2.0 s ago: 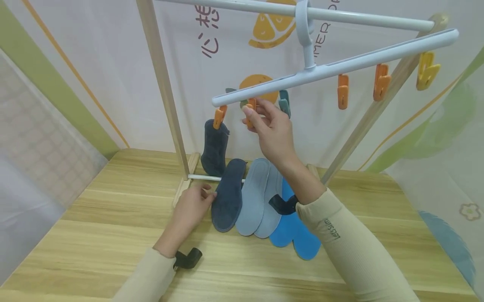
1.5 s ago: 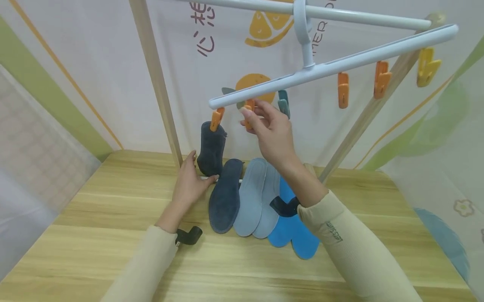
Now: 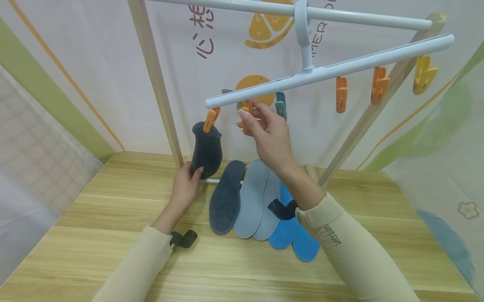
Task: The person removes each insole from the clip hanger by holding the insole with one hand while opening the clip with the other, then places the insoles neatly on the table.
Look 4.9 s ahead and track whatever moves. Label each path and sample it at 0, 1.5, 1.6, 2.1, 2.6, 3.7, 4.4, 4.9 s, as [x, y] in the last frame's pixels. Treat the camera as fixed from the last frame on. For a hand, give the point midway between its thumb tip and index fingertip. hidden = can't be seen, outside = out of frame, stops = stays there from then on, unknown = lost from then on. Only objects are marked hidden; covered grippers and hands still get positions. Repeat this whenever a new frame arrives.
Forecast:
dark navy insole: [206, 151] [213, 174] [214, 174] [215, 176] [217, 178] [214, 180] [203, 181] [194, 185]
white hanger with colored clips: [312, 75] [320, 76] stops
left hand: [197, 167] [201, 199] [201, 199] [202, 202] [205, 203] [202, 206] [187, 207] [180, 202]
right hand: [239, 107] [234, 135] [230, 138] [219, 127] [217, 116] [213, 114] stops

